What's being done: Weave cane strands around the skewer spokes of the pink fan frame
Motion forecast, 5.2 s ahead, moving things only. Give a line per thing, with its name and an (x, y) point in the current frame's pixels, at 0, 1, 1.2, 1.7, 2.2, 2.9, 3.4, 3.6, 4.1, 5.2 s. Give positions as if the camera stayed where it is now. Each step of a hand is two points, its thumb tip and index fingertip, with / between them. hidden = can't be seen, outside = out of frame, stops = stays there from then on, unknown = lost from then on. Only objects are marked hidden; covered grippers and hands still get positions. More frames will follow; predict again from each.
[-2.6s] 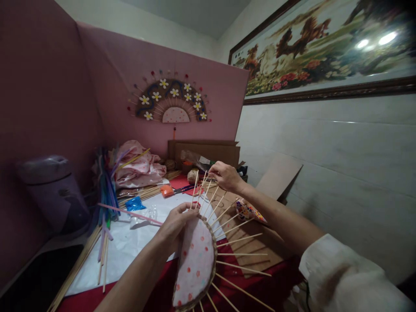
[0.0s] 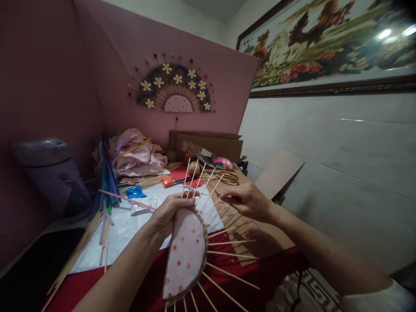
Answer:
thin cane strand: (204, 193) (203, 191) (203, 190) (204, 190) (204, 190) (210, 181) (208, 180) (208, 178) (209, 190) (202, 189)
left hand: (197, 202)/(199, 197) (196, 199)/(194, 194) (195, 196)/(194, 191) (194, 196)/(194, 191) (195, 195)/(194, 190) (194, 195)/(191, 197) (195, 195)/(194, 192) (194, 195)/(194, 192) (191, 192)/(189, 189) (192, 191)/(199, 191)
right hand: (226, 199)/(221, 200) (226, 197)/(221, 198) (226, 196)/(221, 196) (227, 194)/(221, 193) (228, 194)/(221, 193) (228, 178)/(226, 180) (228, 171)/(223, 173) (226, 166)/(221, 168) (227, 186)/(228, 189) (218, 188)/(218, 190)

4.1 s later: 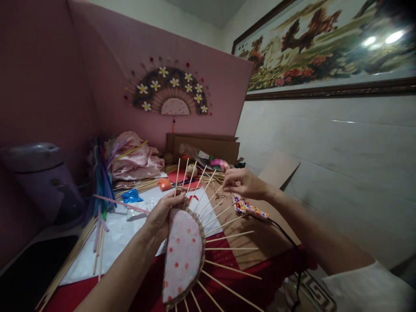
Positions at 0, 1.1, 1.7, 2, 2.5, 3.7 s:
colorful patterned hot glue gun: (249, 209) (249, 209) (249, 209) (249, 209) (249, 209) (261, 185)
thin cane strand: (207, 193) (200, 192) (194, 191) stops
left hand: (188, 196)/(186, 192) (190, 195)/(197, 194) (190, 195)/(197, 195) (191, 195)/(197, 194) (191, 195)/(196, 194) (189, 196)/(193, 191)
right hand: (225, 188)/(226, 191) (216, 191)/(216, 193) (200, 195)/(202, 196) (200, 194)/(202, 195) (202, 193)/(203, 194) (254, 193)/(255, 192)

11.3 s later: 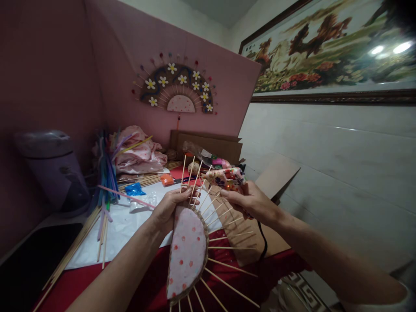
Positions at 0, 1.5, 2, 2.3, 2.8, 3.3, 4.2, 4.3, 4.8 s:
colorful patterned hot glue gun: (226, 178) hidden (258, 210) stops
right hand: (221, 192)/(228, 201) (208, 182)/(209, 185) (210, 191)/(207, 193) (214, 192)/(209, 196) stops

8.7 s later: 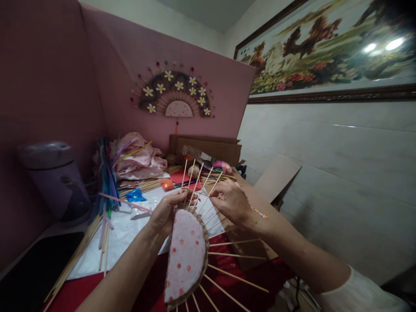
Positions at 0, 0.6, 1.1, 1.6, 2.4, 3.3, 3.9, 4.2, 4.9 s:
thin cane strand: (201, 193) (201, 193) (217, 196) (211, 198) (222, 191) (221, 186) (222, 182) (214, 193) hidden
left hand: (190, 195)/(193, 192) (190, 196)/(193, 192) (186, 194)/(189, 189) (182, 191)/(184, 187) (183, 192)/(185, 188) (184, 193)/(186, 189) (184, 194)/(187, 189) (183, 192)/(186, 188) (182, 191)/(186, 187)
right hand: (216, 197)/(211, 199) (214, 195)/(209, 199) (238, 181)/(234, 187) (229, 208)/(223, 201) (240, 193)/(240, 186) (239, 186)/(237, 179) (241, 180)/(238, 176) (233, 202)/(229, 200) unknown

